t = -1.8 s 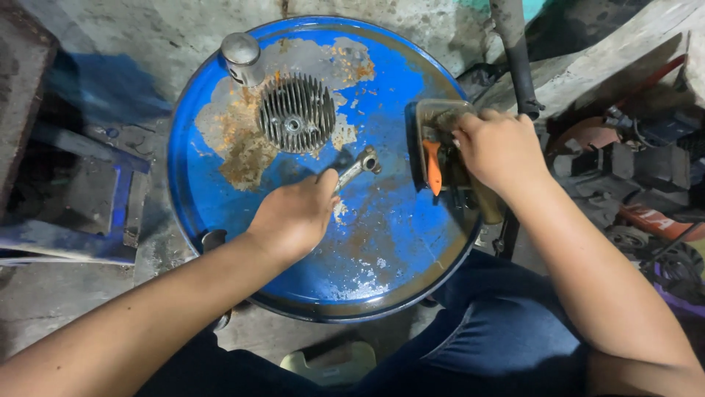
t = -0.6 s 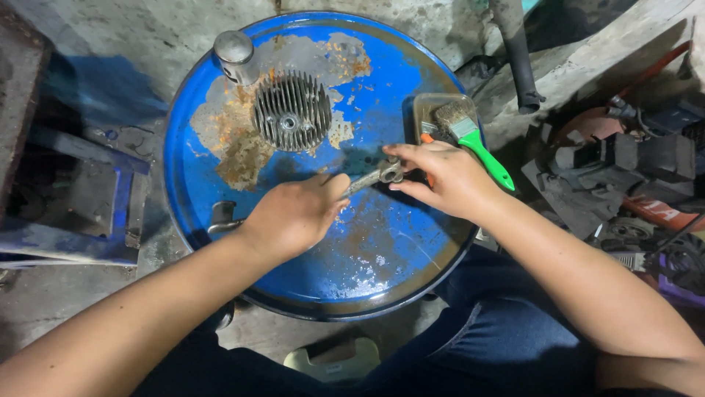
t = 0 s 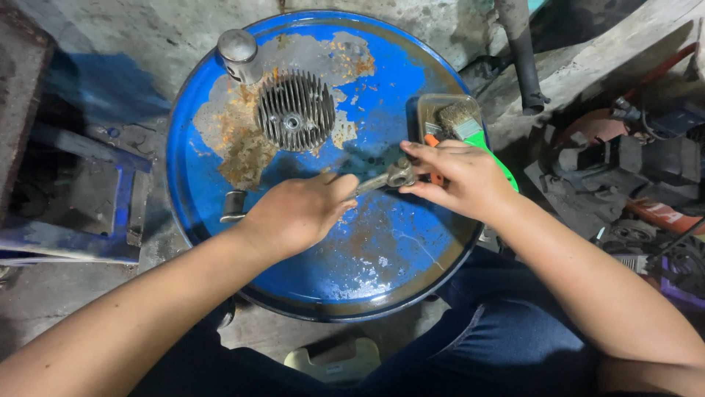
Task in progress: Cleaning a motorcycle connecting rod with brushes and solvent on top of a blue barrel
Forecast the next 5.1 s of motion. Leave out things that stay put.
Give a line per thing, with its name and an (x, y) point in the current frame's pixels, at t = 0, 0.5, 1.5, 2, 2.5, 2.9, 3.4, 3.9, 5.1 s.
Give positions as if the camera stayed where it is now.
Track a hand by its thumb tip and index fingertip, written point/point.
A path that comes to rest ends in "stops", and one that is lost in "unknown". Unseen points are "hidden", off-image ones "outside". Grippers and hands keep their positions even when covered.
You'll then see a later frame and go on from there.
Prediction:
metal lever arm with clamp end: (325, 198) (358, 192) (381, 184) (392, 191) (401, 209) (384, 206) (377, 202) (377, 196) (374, 196)
left hand: (352, 203)/(352, 191) (378, 197)/(364, 203) (385, 206)/(389, 192) (391, 223)/(398, 211) (340, 149)/(344, 173) (335, 142)/(350, 168) (330, 133)/(347, 152) (323, 125)/(342, 144) (323, 131)/(343, 150)
right hand: (404, 186)/(406, 151) (424, 180)/(430, 155) (395, 173)/(396, 139) (379, 174)/(405, 147) (373, 175)/(396, 154) (356, 174)/(369, 157) (349, 167)/(369, 148) (348, 159)/(369, 126) (345, 152)/(366, 119)

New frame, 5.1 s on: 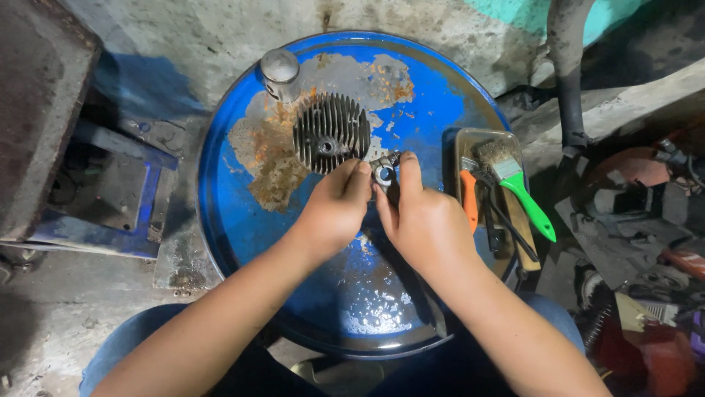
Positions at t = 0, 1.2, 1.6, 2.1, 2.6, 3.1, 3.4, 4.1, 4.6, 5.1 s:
metal lever arm with clamp end: (405, 237) (402, 232) (405, 234) (407, 232) (406, 232) (404, 231) (405, 225) (397, 219) (381, 210) (378, 212)
left hand: (360, 166)/(376, 184) (356, 153)/(370, 189) (355, 156)/(367, 190) (352, 154)/(368, 179) (361, 155)/(371, 184) (360, 155)/(370, 186) (364, 157)/(383, 178) (407, 222)/(405, 215) (387, 192)/(396, 194) (389, 205)/(406, 201)
right hand: (380, 189)/(405, 157) (383, 188)/(409, 153) (382, 189)/(415, 144) (388, 186)/(412, 161) (387, 185)/(411, 159) (385, 184)/(408, 156) (393, 182)/(423, 154) (446, 179)/(450, 154) (508, 207)/(504, 201) (516, 197)/(519, 204)

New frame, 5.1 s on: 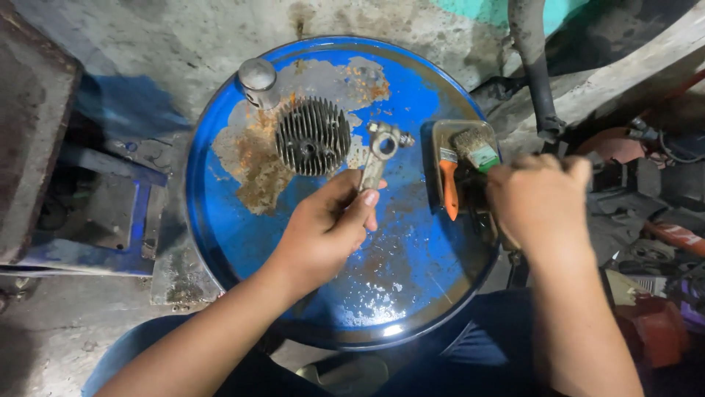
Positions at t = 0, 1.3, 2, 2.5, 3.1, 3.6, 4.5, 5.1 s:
metal lever arm with clamp end: (359, 204) (332, 225) (335, 225) (322, 230) (346, 213) (352, 196) (360, 222) (365, 231)
orange-handled paintbrush: (448, 181) (448, 181) (448, 181) (448, 181) (448, 181) (448, 181) (500, 150) (452, 191)
thin black wire brush: (481, 196) (465, 161) (464, 157) (455, 168) (479, 198) hidden hidden hidden
left hand: (368, 197)/(385, 192) (371, 203)/(355, 226) (375, 209)/(364, 225) (372, 207)/(364, 208) (380, 197)/(373, 210) (348, 168)/(369, 152) (367, 192)/(382, 181) (377, 205)/(382, 192)
right hand: (494, 182)/(498, 190) (452, 173)/(472, 171) (459, 167)/(474, 167) (441, 174)/(453, 169) (497, 164)/(506, 162) (461, 203)/(462, 192) (514, 142)/(498, 145) (461, 198)/(458, 194)

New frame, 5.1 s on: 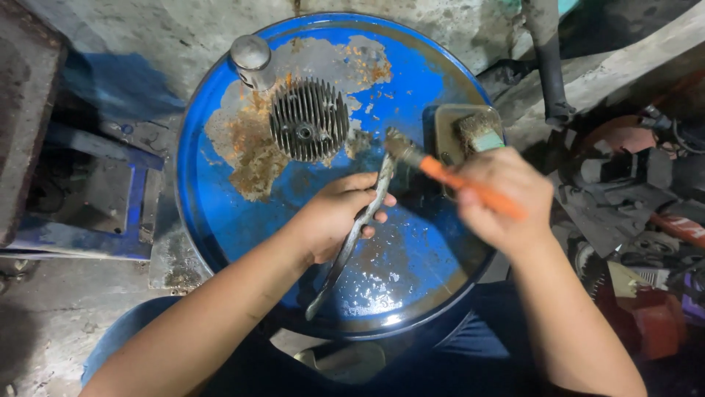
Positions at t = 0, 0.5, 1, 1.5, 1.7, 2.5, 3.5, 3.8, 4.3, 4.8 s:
metal lever arm with clamp end: (361, 221) (361, 221) (360, 220) (357, 210) (358, 210) (353, 191) (365, 205) stops
orange-handled paintbrush: (452, 180) (453, 172) (468, 162) (473, 153) (445, 171) (498, 137) (443, 179) (420, 198) (429, 192) (480, 157)
left hand: (373, 194)/(380, 180) (373, 192)/(380, 180) (370, 189)/(378, 177) (372, 174)/(372, 162) (373, 174)/(370, 163) (369, 169)/(365, 146) (372, 174)/(367, 161) (366, 172)/(364, 153) (372, 174)/(365, 158) (376, 174)/(372, 157)
right hand: (461, 188)/(458, 183) (459, 189)/(458, 178) (488, 165)/(477, 159) (487, 152)/(478, 147) (448, 184)/(443, 172) (500, 134)/(500, 133) (450, 182)/(445, 171) (424, 213)/(421, 196) (427, 217)/(427, 196) (484, 167)/(480, 148)

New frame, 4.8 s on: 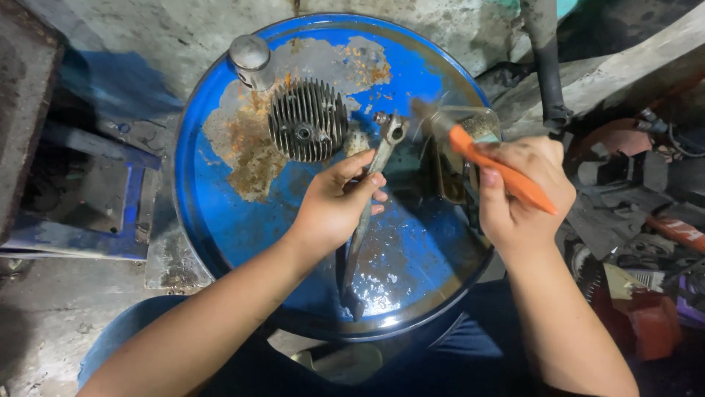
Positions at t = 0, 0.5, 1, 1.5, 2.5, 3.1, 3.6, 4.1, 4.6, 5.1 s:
metal lever arm with clamp end: (366, 205) (363, 203) (349, 175) (344, 162) (353, 167) (354, 166) (369, 170) (364, 171) (358, 176) (354, 194)
orange-handled paintbrush: (483, 159) (478, 173) (486, 140) (479, 172) (412, 203) (440, 186) (470, 177) (470, 179) (499, 137) (483, 140)
left hand: (377, 175)/(372, 158) (374, 172)/(371, 149) (346, 147)/(352, 148) (343, 138)/(341, 133) (350, 145)/(353, 136) (352, 150)/(352, 116) (363, 163)/(363, 120) (360, 149)/(352, 122) (354, 140)/(354, 126) (362, 153)/(364, 147)
right hand: (486, 169)/(482, 150) (500, 182)/(484, 165) (489, 134)/(492, 137) (503, 164)/(488, 164) (412, 201)/(407, 201) (451, 189)/(439, 177) (502, 202)/(487, 179) (485, 184)/(473, 174) (500, 130)/(503, 128) (483, 137)/(487, 135)

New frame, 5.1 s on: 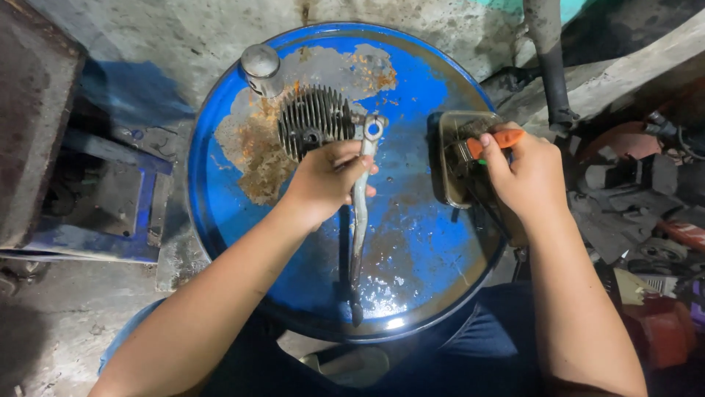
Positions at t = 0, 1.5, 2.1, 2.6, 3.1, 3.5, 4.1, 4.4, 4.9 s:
metal lever arm with clamp end: (360, 196) (354, 219) (350, 219) (347, 220) (346, 219) (346, 219) (348, 220) stops
orange-handled paintbrush: (487, 143) (486, 143) (452, 161) (429, 183) (418, 197) (418, 196) (444, 159) (436, 169) (434, 182)
left hand: (368, 156)/(370, 151) (371, 189)/(369, 191) (368, 199)/(368, 183) (368, 203)/(368, 187) (367, 205)/(367, 189) (364, 218)/(362, 196) (358, 223)/(361, 201) (358, 222)/(361, 201) (362, 216)/(362, 201)
right hand: (487, 140)/(492, 139) (478, 143)/(486, 140) (443, 161)/(443, 155) (422, 189)/(425, 176) (416, 211)/(410, 201) (413, 209)/(409, 201) (438, 164)/(437, 156) (443, 174)/(442, 168) (436, 191)/(438, 186)

